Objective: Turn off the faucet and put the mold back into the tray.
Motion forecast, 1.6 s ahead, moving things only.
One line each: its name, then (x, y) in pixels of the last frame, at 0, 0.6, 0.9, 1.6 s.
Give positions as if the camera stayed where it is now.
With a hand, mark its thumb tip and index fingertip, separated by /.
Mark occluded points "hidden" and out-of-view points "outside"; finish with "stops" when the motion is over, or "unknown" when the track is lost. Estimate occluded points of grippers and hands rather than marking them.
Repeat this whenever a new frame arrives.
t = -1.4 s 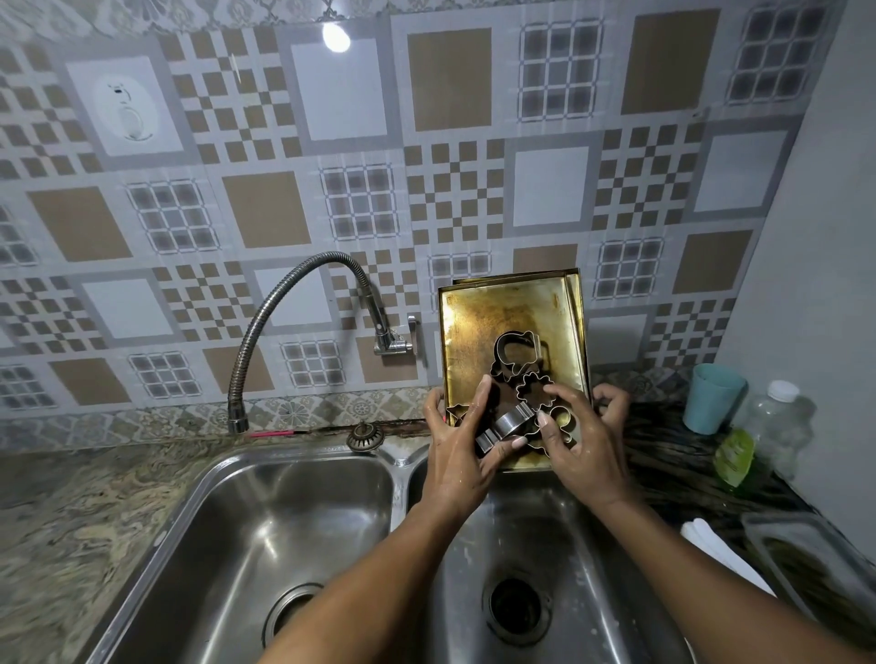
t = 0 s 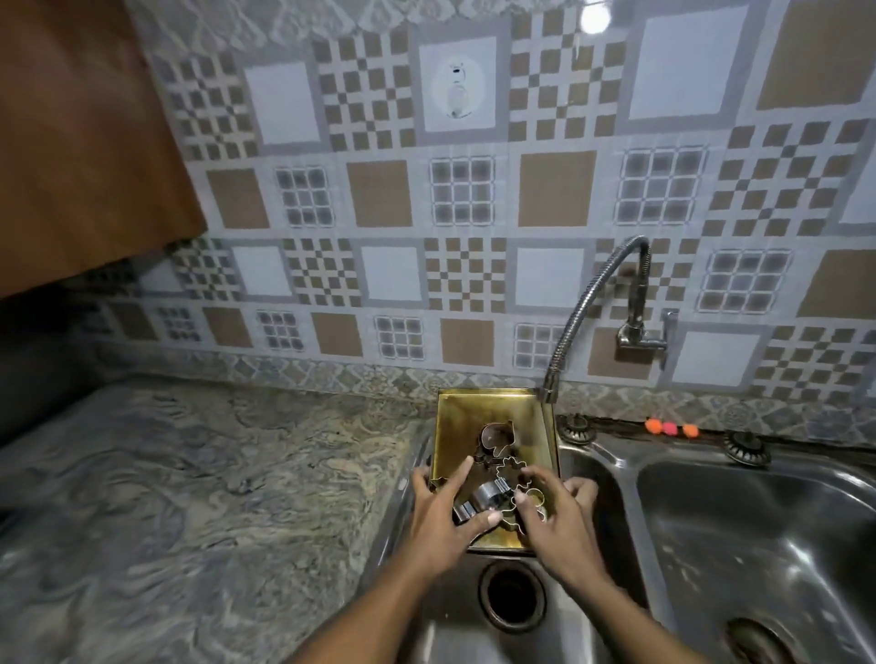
stack of gold baking trays: (495, 465) (357, 424) (369, 426) (370, 430)
bunch of metal cookie cutter molds: (498, 479) (357, 431) (367, 430) (376, 437)
left hand: (499, 515)/(467, 457) (350, 460)/(333, 413) (357, 454)/(345, 413) (364, 435)/(343, 401)
right hand: (521, 498)/(522, 476) (373, 443)/(377, 426) (380, 440)/(388, 425) (385, 450)/(408, 427)

